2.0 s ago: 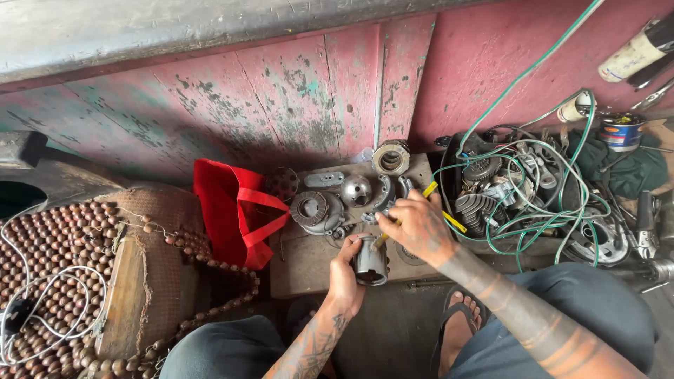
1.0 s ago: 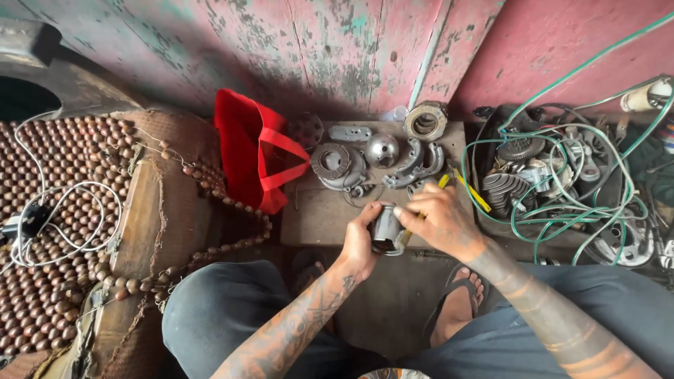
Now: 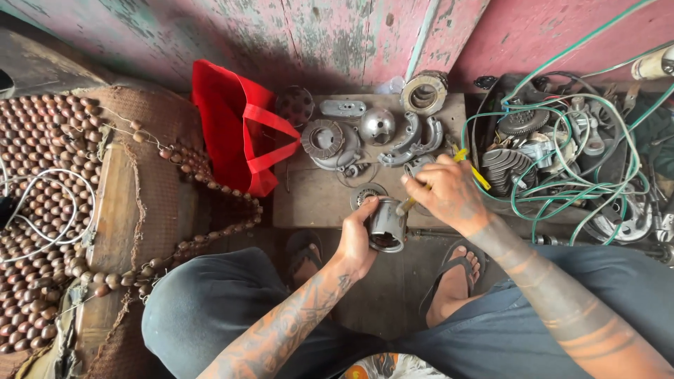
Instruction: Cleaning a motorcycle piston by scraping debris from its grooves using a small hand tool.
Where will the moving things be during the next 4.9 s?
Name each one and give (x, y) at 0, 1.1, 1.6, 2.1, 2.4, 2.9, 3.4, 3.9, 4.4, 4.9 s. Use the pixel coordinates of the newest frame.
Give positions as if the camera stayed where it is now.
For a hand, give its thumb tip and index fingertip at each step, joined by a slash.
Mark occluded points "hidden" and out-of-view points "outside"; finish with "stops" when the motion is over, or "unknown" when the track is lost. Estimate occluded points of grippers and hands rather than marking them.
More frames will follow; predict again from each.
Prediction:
silver motorcycle piston: (388, 224) (380, 220) (385, 220) (391, 220) (387, 220) (388, 219) (380, 212) (384, 213) (389, 221) (383, 221)
yellow-handled wire brush: (432, 183) (422, 196) (427, 190) (436, 179) (436, 179) (430, 191) (427, 195) (441, 177) (439, 181) (430, 200)
left hand: (378, 198)/(393, 201) (366, 193)/(384, 193) (381, 201)/(389, 196) (385, 204)/(392, 198) (378, 207)/(386, 196) (379, 209)/(387, 189) (380, 200)/(384, 190) (379, 197)/(382, 192) (384, 202)/(394, 196) (377, 204)/(384, 200)
right hand: (403, 175)/(428, 200) (393, 193)/(419, 213) (399, 183)/(421, 210) (408, 173)/(434, 194) (405, 171)/(431, 195) (398, 187)/(426, 210) (401, 190)/(423, 215) (413, 168)/(435, 194) (409, 177)/(432, 198) (398, 203)/(424, 217)

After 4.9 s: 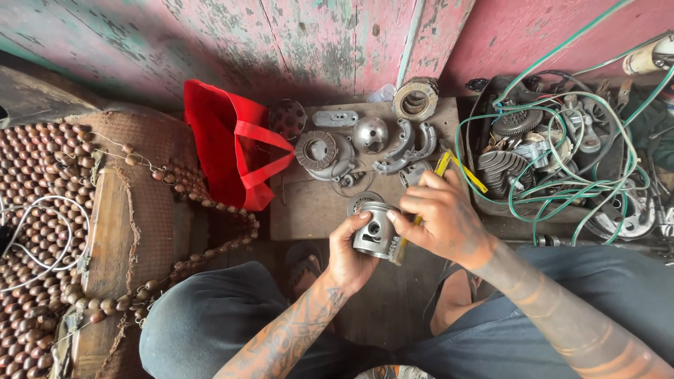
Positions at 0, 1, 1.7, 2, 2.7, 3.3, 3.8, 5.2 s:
silver motorcycle piston: (376, 231) (383, 228) (379, 230) (379, 229) (376, 227) (380, 226) (387, 230) (389, 227)
yellow-handled wire brush: (421, 208) (429, 189) (423, 196) (428, 194) (415, 212) (418, 208) (433, 187) (429, 197)
left hand: (369, 214)/(376, 209) (376, 209)/(385, 204) (373, 207)/(387, 214) (374, 204)/(389, 212) (363, 208)/(380, 214) (367, 206)/(387, 216) (372, 207)/(397, 217) (370, 227)/(380, 210)
right hand: (389, 213)/(416, 225) (396, 186)/(422, 203) (391, 199)/(417, 211) (396, 196)/(420, 208) (383, 216)/(410, 226) (385, 211)/(411, 222) (400, 186)/(426, 201) (396, 191)/(425, 214)

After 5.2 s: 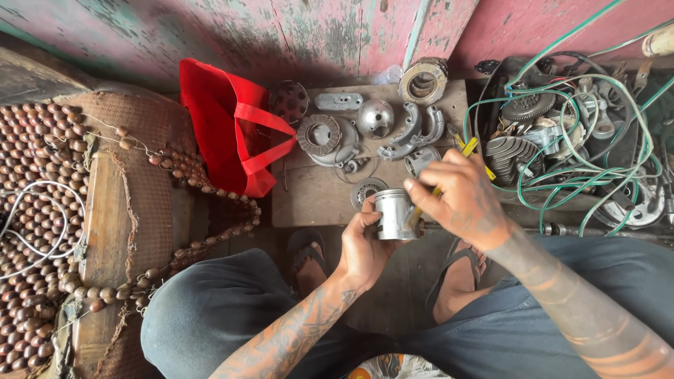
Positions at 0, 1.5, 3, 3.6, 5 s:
silver motorcycle piston: (396, 215) (394, 218) (395, 219) (393, 221) (392, 231)
yellow-handled wire brush: (440, 184) (428, 198) (441, 186) (444, 179) (441, 201)
left hand: (376, 216)/(386, 198) (391, 223)/(390, 194) (382, 224)/(386, 193) (374, 213)/(388, 198) (378, 211)/(403, 204)
right hand: (406, 178)/(435, 202) (392, 201)/(422, 214) (405, 186)/(426, 193) (405, 178)/(429, 187) (398, 209)/(421, 209)

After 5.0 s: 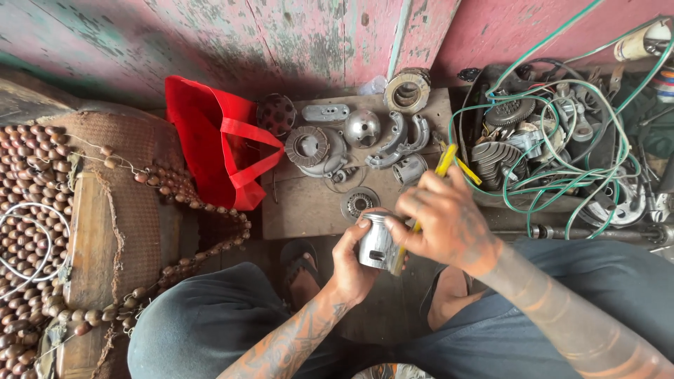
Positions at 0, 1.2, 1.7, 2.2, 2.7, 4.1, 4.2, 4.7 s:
silver motorcycle piston: (379, 240) (399, 257) (402, 262) (403, 263) (405, 263) (406, 263) (407, 263) (397, 252)
yellow-handled wire brush: (424, 210) (429, 204) (427, 214) (431, 207) (437, 198) (426, 210) (425, 216) (426, 207)
left hand: (365, 221)/(389, 212) (397, 244)/(406, 228) (406, 254)/(406, 232) (412, 260)/(403, 234) (417, 263)/(404, 234) (420, 265)/(401, 239) (420, 267)/(404, 237) (403, 251)/(392, 222)
right hand: (383, 218)/(406, 218) (398, 201)/(433, 209) (399, 214)/(432, 226) (402, 206)/(437, 215) (405, 196)/(434, 204) (398, 201)/(432, 216) (396, 211)/(431, 222) (400, 200)/(431, 216)

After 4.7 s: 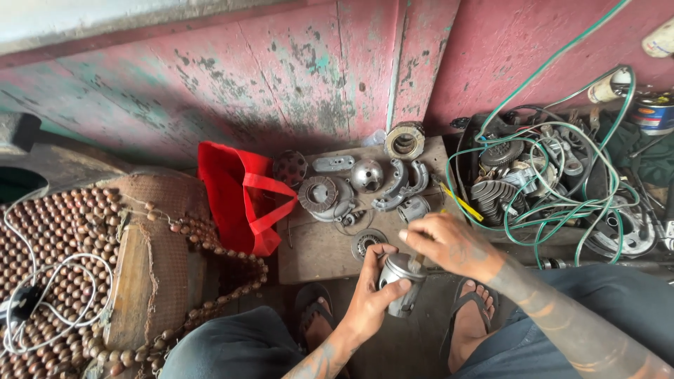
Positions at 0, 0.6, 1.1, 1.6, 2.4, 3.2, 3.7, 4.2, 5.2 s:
yellow-handled wire brush: (425, 240) (428, 248) (425, 246) (433, 233) (434, 240) (433, 241) (437, 227) (435, 227) (430, 249)
left hand: (406, 281)/(396, 255) (407, 286)/(400, 253) (407, 279)/(395, 250) (412, 292)/(392, 250) (402, 298)/(386, 252) (419, 306)/(402, 260) stops
right hand: (401, 235)/(431, 248) (400, 242)/(428, 255) (398, 239)/(424, 254) (403, 234)/(424, 249) (409, 234)/(428, 249) (402, 244)/(430, 252) (405, 228)/(421, 234) (403, 227)/(425, 239) (400, 254)/(424, 260)

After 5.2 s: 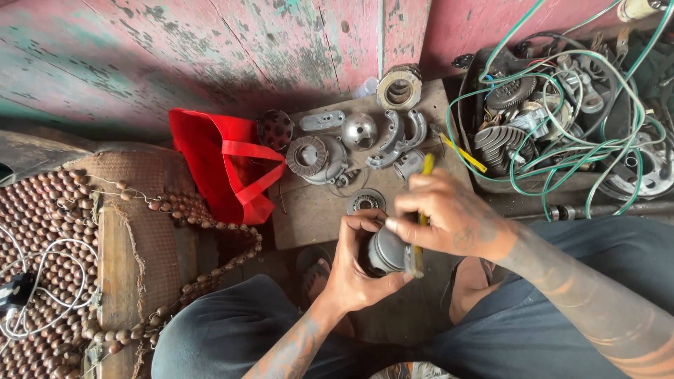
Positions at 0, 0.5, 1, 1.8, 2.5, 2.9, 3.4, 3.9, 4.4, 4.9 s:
silver motorcycle piston: (390, 251) (386, 249) (389, 252) (398, 259) (389, 249) (394, 249) (387, 249) (391, 267) (380, 244) (376, 241)
yellow-handled wire brush: (422, 215) (431, 190) (436, 189) (438, 188) (430, 209) (436, 195) (428, 204) (424, 215) (420, 212) (426, 201)
left hand: (411, 276)/(373, 231) (407, 274)/(365, 233) (406, 274)/(367, 239) (408, 267)/(392, 257) (407, 261)/(380, 240) (411, 274)/(379, 232) (396, 274)/(377, 229) (382, 263)/(393, 237) (371, 237)/(373, 220) (357, 229)/(374, 217)
right hand: (389, 223)/(416, 227) (401, 195)/(423, 203) (401, 198)/(424, 202) (403, 191)/(424, 197) (392, 220)/(422, 223) (401, 200)/(429, 209) (398, 210)/(420, 218) (394, 223)/(415, 231) (387, 231)/(412, 233) (389, 210)/(415, 219)

